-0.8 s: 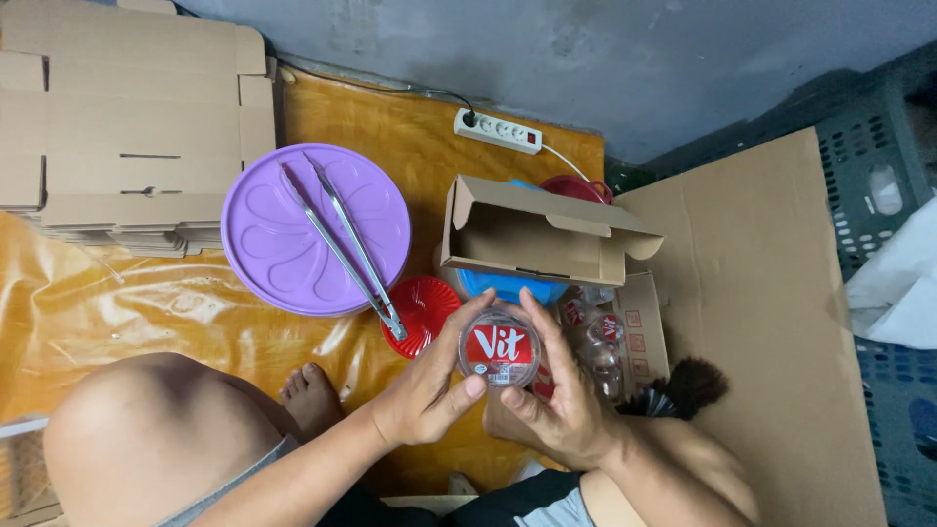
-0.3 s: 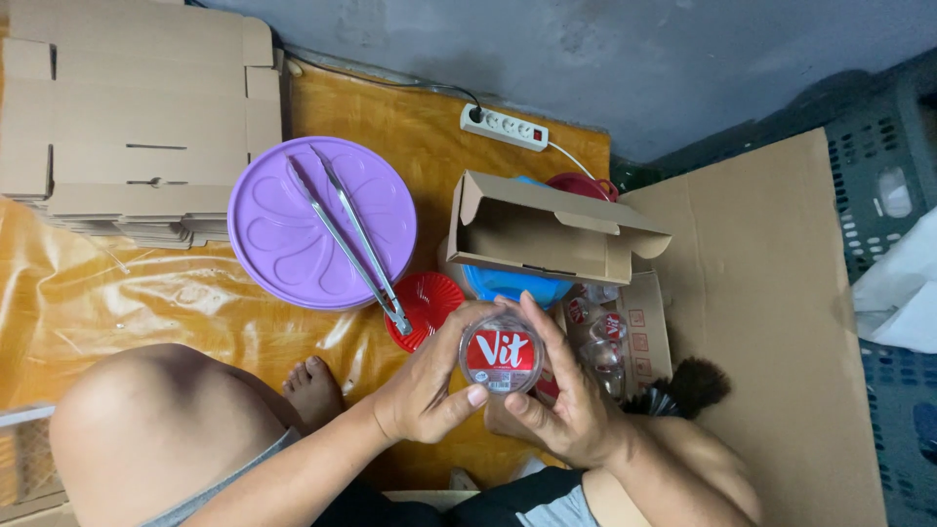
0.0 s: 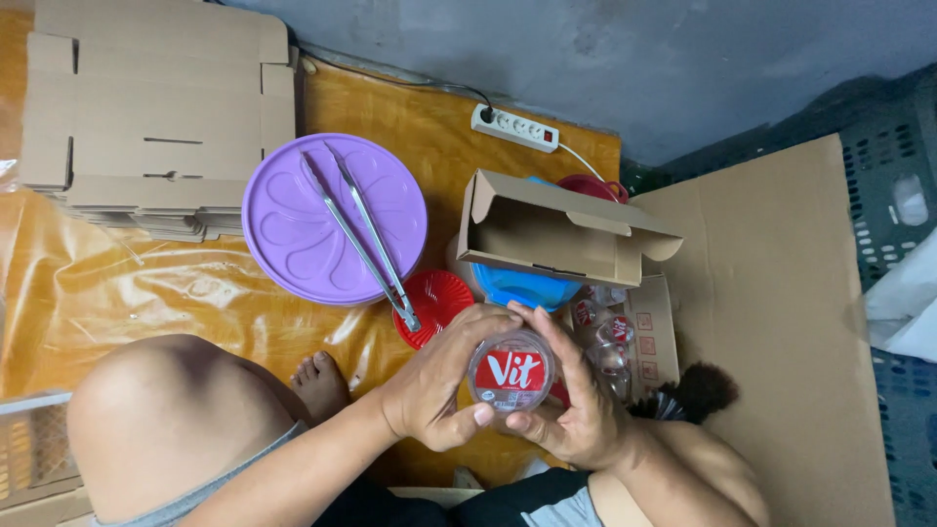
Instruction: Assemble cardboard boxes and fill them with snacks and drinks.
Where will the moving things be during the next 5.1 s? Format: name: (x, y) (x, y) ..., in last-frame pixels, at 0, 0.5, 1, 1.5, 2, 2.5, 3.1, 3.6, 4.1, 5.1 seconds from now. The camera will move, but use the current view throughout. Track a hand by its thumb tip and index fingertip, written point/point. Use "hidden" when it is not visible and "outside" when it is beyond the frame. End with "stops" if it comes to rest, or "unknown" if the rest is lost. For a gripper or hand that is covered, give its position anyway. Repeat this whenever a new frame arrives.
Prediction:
clear plastic Vit water cup: (511, 372) (503, 337) (500, 346) (497, 346) (499, 342) (502, 340) (506, 338) (505, 332) stops
left hand: (489, 412)/(515, 325) (488, 332)/(483, 277) (485, 316)/(494, 301) (493, 312)/(494, 280) (494, 315)/(497, 277) (499, 323)/(499, 282) (498, 325)/(498, 274) (493, 325)/(493, 279) (492, 333)/(492, 280) (499, 333)/(500, 302)
right hand: (513, 421)/(537, 312) (529, 350)/(515, 301) (529, 330)/(502, 306) (518, 331)/(496, 300) (524, 332)/(502, 298) (522, 342)/(508, 298) (526, 346)/(515, 299) (521, 340)/(513, 298) (524, 347)/(517, 303) (528, 337)/(522, 305)

